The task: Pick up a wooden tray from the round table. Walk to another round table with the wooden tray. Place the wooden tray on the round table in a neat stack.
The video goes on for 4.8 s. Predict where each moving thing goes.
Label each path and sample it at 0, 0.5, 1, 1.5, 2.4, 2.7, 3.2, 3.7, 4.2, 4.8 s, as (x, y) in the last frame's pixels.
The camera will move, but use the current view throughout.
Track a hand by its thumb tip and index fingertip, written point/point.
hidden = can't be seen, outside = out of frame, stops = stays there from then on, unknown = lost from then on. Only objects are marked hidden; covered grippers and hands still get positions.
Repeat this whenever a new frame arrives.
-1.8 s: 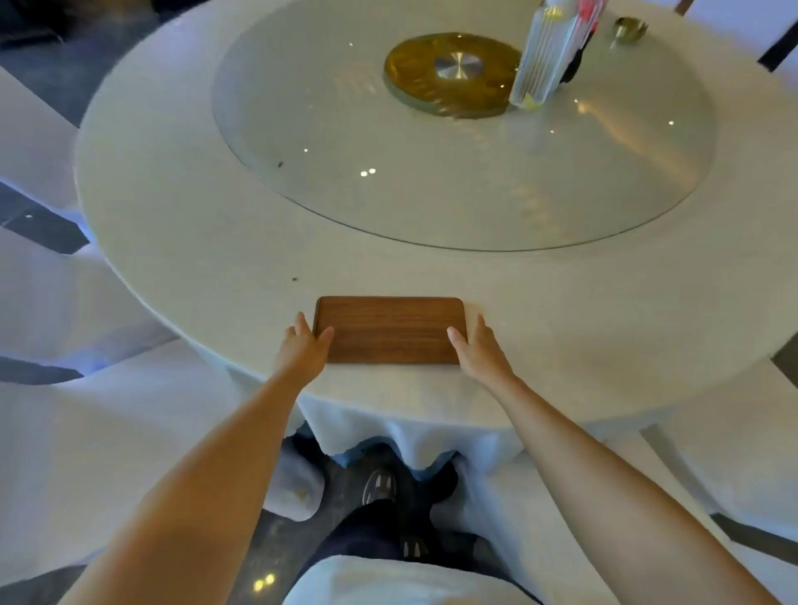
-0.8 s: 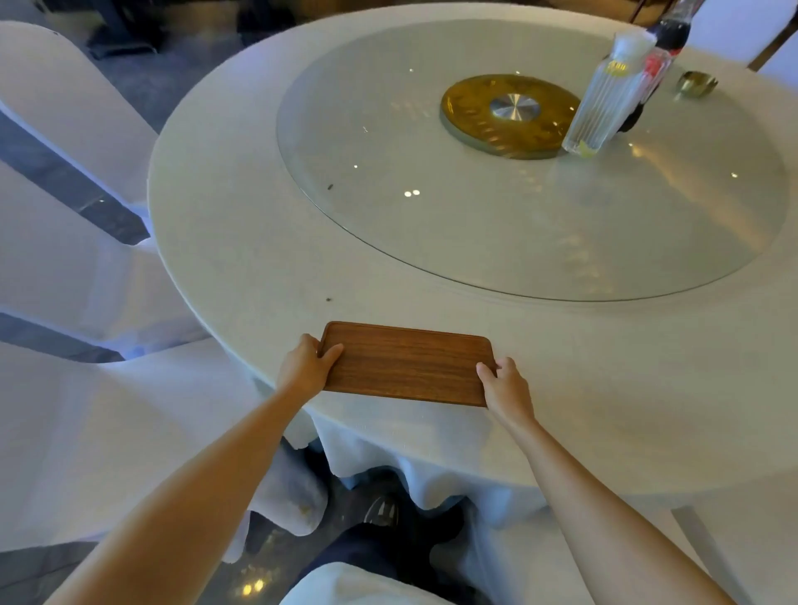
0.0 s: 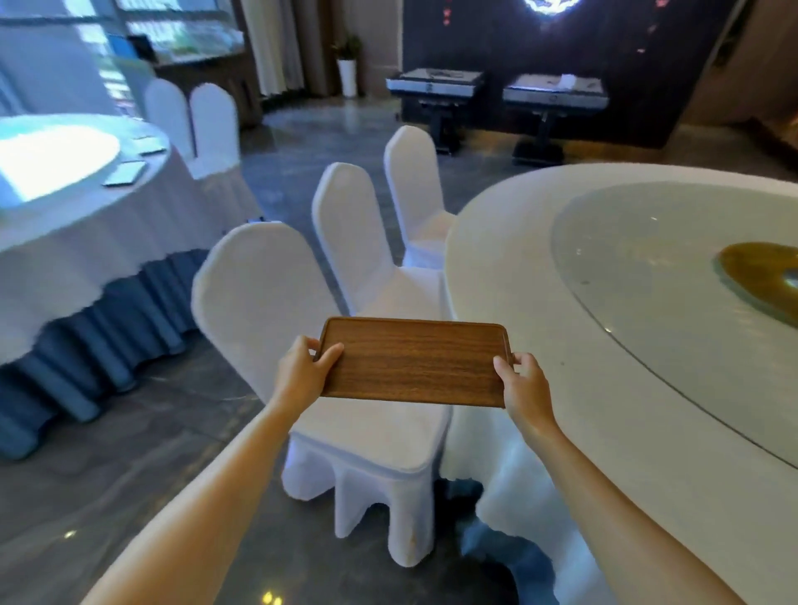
straight-grained wooden tray: (415, 362) (102, 348) outside (17, 225) (126, 156) (142, 141) (133, 152) (128, 164) stops
left hand: (338, 341)/(321, 346) outside outside outside (88, 156)/(87, 164) (105, 144)/(104, 155) (101, 164)/(105, 163) (108, 179)/(116, 184) (107, 179)/(114, 181) (102, 177)/(108, 182)
right hand: (500, 353)/(498, 360) (196, 312)/(205, 316) (75, 265)/(89, 270) (81, 204)/(90, 210) (162, 147)/(166, 152) (171, 128)/(175, 133) (154, 140)/(158, 147) (134, 151)/(141, 157) stops

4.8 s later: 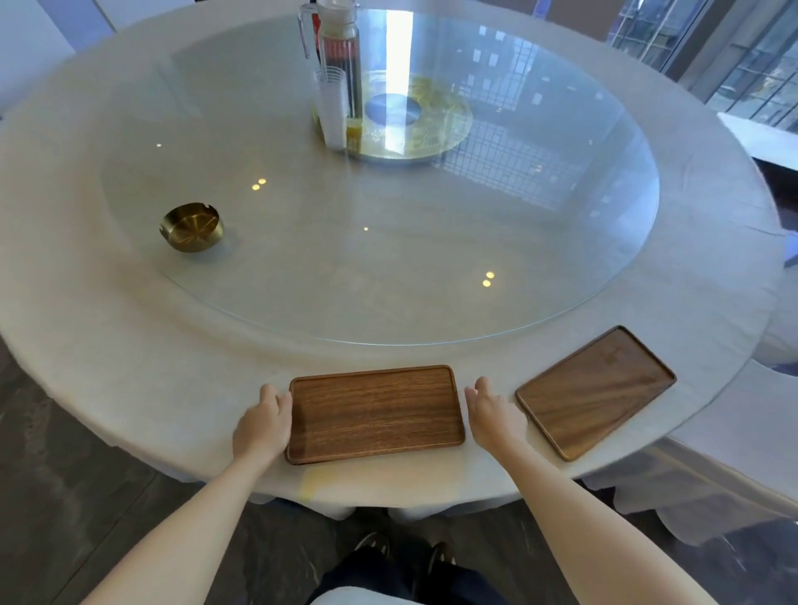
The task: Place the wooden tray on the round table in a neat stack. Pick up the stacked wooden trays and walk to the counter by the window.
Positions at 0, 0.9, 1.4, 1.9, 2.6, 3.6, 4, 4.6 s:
diagonal-grained wooden tray: (596, 392) (597, 392) (586, 395) (495, 356) (375, 403) (372, 410) (380, 409) (667, 417)
left hand: (284, 389)/(280, 406) (531, 396)/(500, 404) (534, 395)/(502, 403) (406, 341)/(400, 361) (284, 380)/(280, 391) (327, 403)/(297, 409) (336, 404)/(308, 407) (635, 377)/(582, 363)
right hand: (476, 395)/(476, 400) (661, 350)/(660, 356) (654, 363)/(657, 377) (572, 326)/(577, 352) (460, 382)/(468, 404) (446, 387)/(454, 406) (452, 398)/(461, 413) outside/(774, 487)

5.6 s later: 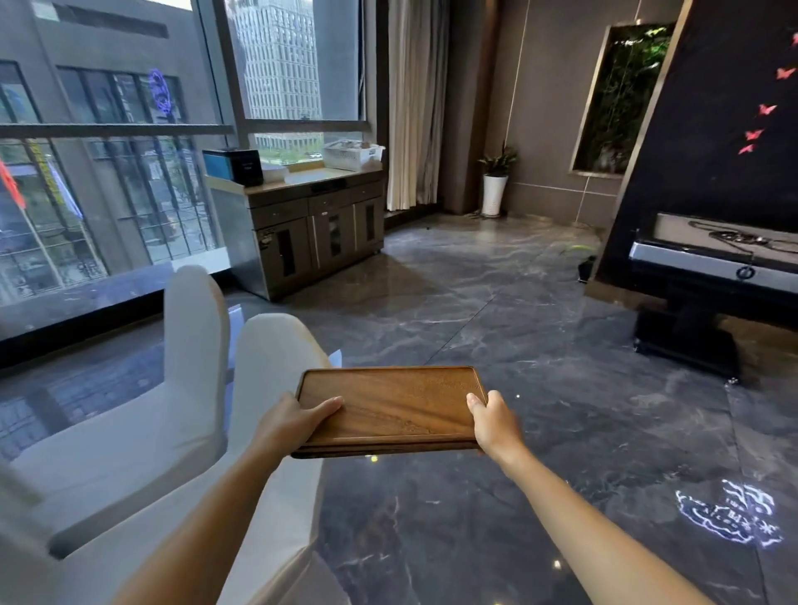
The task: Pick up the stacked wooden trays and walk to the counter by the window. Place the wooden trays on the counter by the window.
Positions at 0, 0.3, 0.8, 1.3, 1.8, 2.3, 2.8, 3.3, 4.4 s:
diagonal-grained wooden tray: (390, 407) (413, 300) (413, 248) (384, 213) (361, 187) (351, 176) (333, 171) (320, 164) (296, 171)
left hand: (340, 393)/(312, 406) (378, 289)/(357, 300) (392, 240)/(377, 253) (367, 208)/(359, 219) (347, 183)/(340, 190) (340, 172)/(334, 178) (324, 168)/(319, 174) (310, 161)/(306, 167) (288, 169)/(286, 175)
right hand: (473, 390)/(482, 412) (471, 289)/(477, 299) (448, 241)/(454, 243) (409, 207)/(412, 212) (381, 183)/(382, 187) (367, 172)/(368, 176) (347, 166)/(347, 170) (331, 160)/(331, 163) (306, 166)/(306, 171)

